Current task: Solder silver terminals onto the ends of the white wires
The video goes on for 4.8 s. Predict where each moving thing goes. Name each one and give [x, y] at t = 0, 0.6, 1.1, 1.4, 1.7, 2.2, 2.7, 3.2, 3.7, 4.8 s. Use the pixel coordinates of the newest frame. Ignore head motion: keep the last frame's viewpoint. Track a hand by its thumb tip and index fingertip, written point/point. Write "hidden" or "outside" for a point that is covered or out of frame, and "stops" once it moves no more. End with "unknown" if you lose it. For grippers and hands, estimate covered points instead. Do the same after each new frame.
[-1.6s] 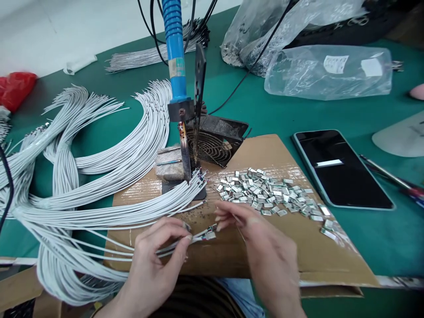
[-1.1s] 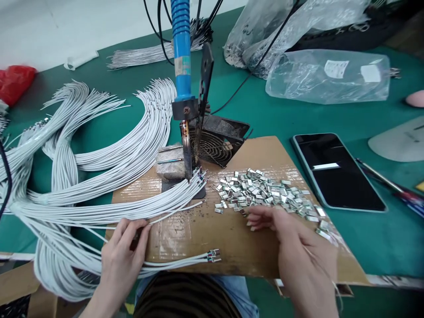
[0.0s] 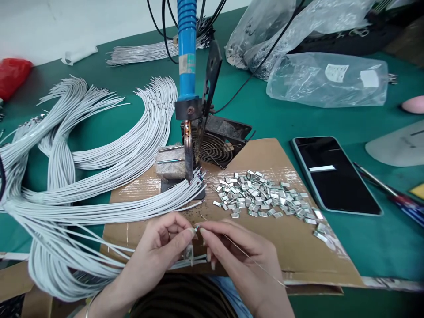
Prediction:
white wire: [169, 242] [169, 244] [171, 247] [167, 246] [163, 241] [170, 235] [173, 238] [169, 233] stops
small silver terminal: [198, 229] [200, 236] [202, 236] [195, 227] [193, 224] [199, 225] [200, 227] [210, 218] [201, 222] [219, 227]
thin solder wire: [244, 253] [237, 246] [249, 255] [225, 263] [227, 248] [249, 252] [247, 251] [255, 239] [245, 241] [259, 251]
left hand: [197, 225]/[192, 239] [200, 233]/[185, 244] [201, 233]/[190, 249] [192, 224]/[190, 239] [191, 219]/[187, 230] [195, 223]/[192, 229] [193, 227]/[194, 233] [188, 216]/[184, 228] [191, 220]/[188, 228] [191, 220]/[187, 231]
right hand: [202, 229]/[195, 228] [196, 235]/[197, 242] [200, 239]/[203, 248] [197, 233]/[193, 233] [195, 231]/[188, 225] [209, 226]/[201, 215] [200, 226]/[195, 227] [212, 212]/[212, 215] [202, 216]/[200, 219] [219, 225]/[212, 219]

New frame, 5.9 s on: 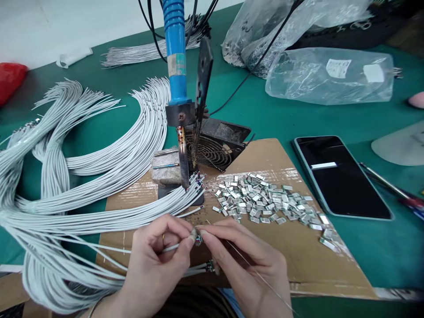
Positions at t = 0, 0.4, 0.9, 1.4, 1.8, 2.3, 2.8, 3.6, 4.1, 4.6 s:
white wire: [169, 248] [170, 247] [170, 237] [166, 220] [165, 214] [164, 209] stops
small silver terminal: [198, 238] [199, 238] [201, 228] [193, 206] [189, 198] [188, 195] stops
thin solder wire: [248, 265] [248, 264] [242, 249] [224, 238] [219, 230] [223, 226] stops
left hand: [192, 233]/[190, 246] [194, 232]/[191, 246] [190, 224]/[188, 235] [189, 212]/[183, 217] [181, 201]/[181, 208] [185, 199]/[179, 204] [184, 193]/[180, 199] [181, 190]/[180, 198] [183, 195]/[179, 199] [182, 194]/[180, 199]
right hand: [201, 232]/[197, 224] [203, 231]/[198, 224] [228, 225]/[205, 213] [215, 221]/[217, 234] [203, 211]/[206, 225] [206, 208]/[209, 220] [206, 205]/[211, 217] [203, 203]/[207, 215] [201, 197]/[205, 214] [198, 202]/[203, 213]

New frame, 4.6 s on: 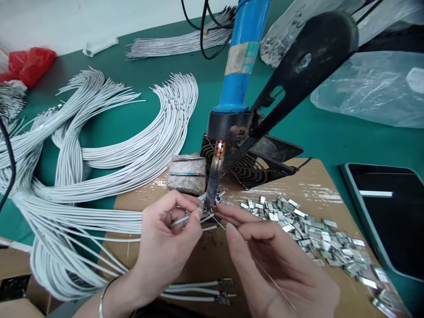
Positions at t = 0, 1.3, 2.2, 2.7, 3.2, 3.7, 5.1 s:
right hand: [222, 226]/[228, 243] [227, 225]/[229, 241] [222, 225]/[226, 238] [224, 225]/[226, 238] [225, 223]/[228, 239] [222, 225]/[224, 240] [221, 224]/[225, 235]

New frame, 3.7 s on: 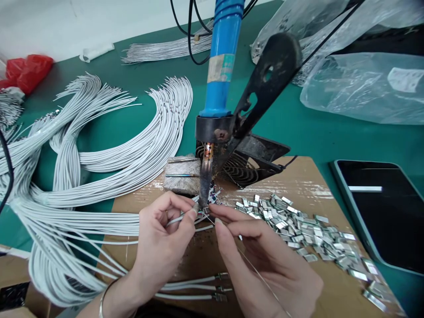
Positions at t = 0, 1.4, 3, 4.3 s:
white wire: [174, 221] [174, 222] [143, 275] [198, 269]
small silver terminal: [205, 212] [205, 213] [167, 257] [214, 261]
thin solder wire: [250, 264] [251, 264] [344, 312] outside
left hand: [193, 205]/[192, 215] [196, 210]/[194, 218] [165, 254]/[166, 242] [200, 248]/[189, 255]
right hand: [215, 224]/[217, 238] [215, 223]/[218, 233] [344, 277]/[279, 251] [248, 259]/[252, 257]

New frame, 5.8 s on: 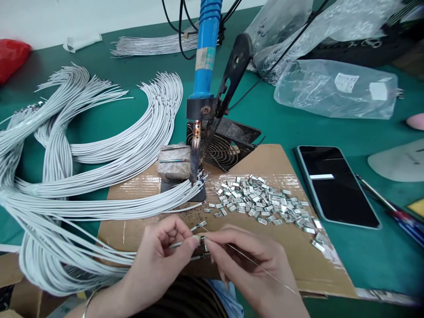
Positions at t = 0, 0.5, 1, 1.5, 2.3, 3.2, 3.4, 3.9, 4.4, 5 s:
white wire: [175, 245] [170, 241] [171, 237] [173, 237] [167, 239] [170, 237] [171, 239] [170, 235] stops
small silver terminal: [202, 239] [197, 227] [200, 229] [201, 227] [195, 231] [197, 229] [200, 232] [208, 224] [200, 229] [200, 226]
thin solder wire: [254, 262] [222, 267] [247, 251] [246, 261] [248, 267] [247, 254] [247, 255] [253, 249] [247, 255] [248, 252]
left hand: [200, 232]/[186, 248] [195, 224]/[190, 234] [194, 225]/[193, 233] [197, 228]/[195, 234] [197, 228]/[187, 238] [192, 227]/[192, 236] [191, 227]/[191, 238] [190, 223]/[187, 232] [189, 219]/[185, 229] [191, 222]/[190, 234]
right hand: [205, 238]/[197, 239] [200, 236]/[194, 234] [204, 226]/[193, 220] [205, 227]/[194, 226] [203, 238]/[192, 227] [197, 226]/[192, 227] [199, 229]/[195, 233] [208, 219]/[204, 223] [202, 226]/[199, 223] [204, 219]/[201, 224]

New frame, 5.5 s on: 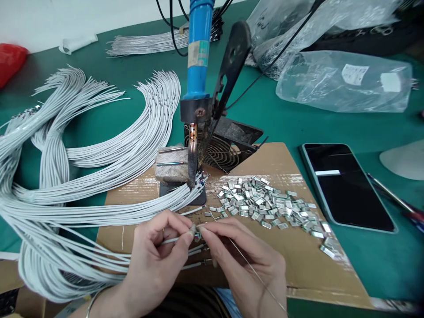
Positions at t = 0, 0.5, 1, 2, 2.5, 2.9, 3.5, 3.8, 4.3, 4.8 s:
white wire: [168, 241] [168, 231] [166, 213] [166, 203] stops
small silver terminal: [199, 232] [201, 223] [194, 200] [193, 189] stops
thin solder wire: [248, 263] [243, 250] [228, 236] [228, 222] [230, 223] stops
left hand: [191, 228]/[189, 241] [190, 217]/[189, 229] [184, 200]/[182, 211] [187, 189]/[185, 199] [184, 189]/[185, 198] [183, 189]/[185, 198] [183, 189]/[184, 198] [184, 190]/[184, 200] [189, 193]/[185, 200] [183, 191]/[184, 200]
right hand: [201, 227]/[198, 226] [234, 220]/[217, 208] [211, 218]/[215, 227] [208, 202]/[214, 219] [209, 205]/[215, 218] [208, 205]/[215, 219] [206, 205]/[213, 218] [210, 204]/[215, 219] [208, 205]/[214, 218] [207, 207]/[213, 219]

